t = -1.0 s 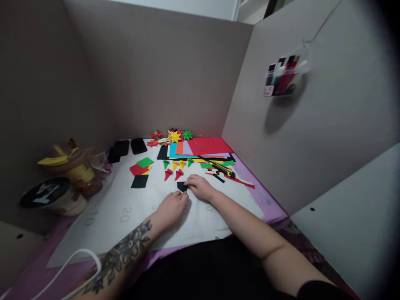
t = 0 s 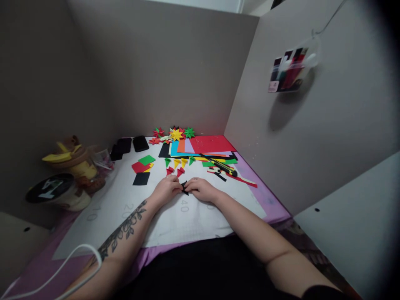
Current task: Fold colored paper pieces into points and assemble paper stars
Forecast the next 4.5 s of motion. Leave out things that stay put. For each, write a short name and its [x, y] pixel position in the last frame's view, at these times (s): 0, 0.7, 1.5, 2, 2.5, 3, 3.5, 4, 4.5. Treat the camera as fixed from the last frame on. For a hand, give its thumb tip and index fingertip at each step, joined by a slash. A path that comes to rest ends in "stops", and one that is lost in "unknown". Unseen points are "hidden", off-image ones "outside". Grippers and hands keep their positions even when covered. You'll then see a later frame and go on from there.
left hand: [182, 189]/[184, 190] [184, 186]/[182, 189] [184, 186]/[183, 189] [185, 187]/[185, 189] [185, 188]/[185, 189] [185, 188]/[185, 189] [185, 187]/[186, 189] [186, 187]/[185, 188] [180, 180]/[182, 178]

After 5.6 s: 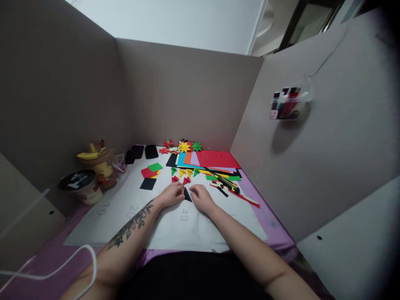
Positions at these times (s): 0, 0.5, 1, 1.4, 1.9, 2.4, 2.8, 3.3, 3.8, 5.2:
small black folded paper: [187, 194] [186, 189] [183, 184] [184, 186] [186, 184] [187, 188] [188, 188] [188, 189] [187, 187] [190, 189]
left hand: [184, 196]/[183, 196] [188, 192]/[185, 184] [184, 185]/[179, 181] [185, 185]/[180, 180] [185, 187]/[182, 185] [180, 188]/[185, 189] [185, 188]/[186, 186] [191, 192]/[190, 189] stops
right hand: [193, 193]/[190, 191] [192, 192]/[193, 196] [197, 188]/[198, 191] [192, 183]/[191, 187] [191, 185]/[190, 186] [191, 192]/[190, 189] [192, 191]/[192, 189] [192, 191]/[196, 187] [191, 191]/[196, 185] [192, 188]/[196, 187]

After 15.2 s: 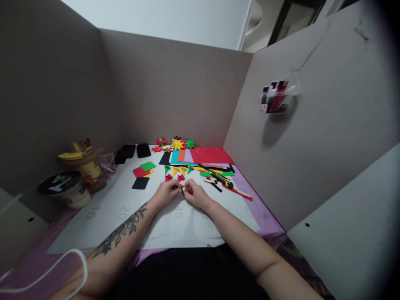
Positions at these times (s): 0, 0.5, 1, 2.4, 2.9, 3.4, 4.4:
small black folded paper: [182, 191] [182, 186] [182, 187] [179, 180] [180, 182] [179, 184] [182, 190]
left hand: [180, 190]/[181, 189] [180, 185]/[180, 185] [181, 185]/[180, 185] [182, 185]/[179, 180] [183, 187]/[182, 180] [182, 186]/[180, 182] [183, 189]/[180, 185]
right hand: [185, 193]/[184, 188] [185, 188]/[184, 188] [186, 187]/[184, 189] [185, 186]/[186, 184] [185, 187]/[187, 181] [185, 187]/[187, 181] [189, 184]/[192, 178]

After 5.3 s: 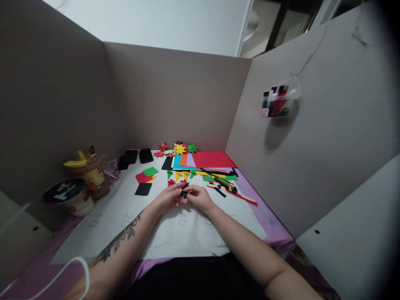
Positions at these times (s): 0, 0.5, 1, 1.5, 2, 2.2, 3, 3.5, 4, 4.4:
left hand: [184, 189]/[186, 184] [184, 192]/[184, 189] [184, 189]/[183, 190] [187, 192]/[185, 193] [186, 194]/[184, 197] [186, 192]/[184, 195] [183, 192]/[186, 190] [186, 194]/[188, 194] [182, 189]/[183, 189] [184, 189]/[186, 189]
right hand: [187, 195]/[184, 191] [189, 191]/[188, 187] [189, 188]/[191, 188] [189, 195]/[193, 189] [189, 191]/[193, 187] [190, 191]/[193, 188] [192, 192]/[189, 188] [191, 188]/[191, 191] [189, 188]/[189, 189] [189, 188]/[188, 189]

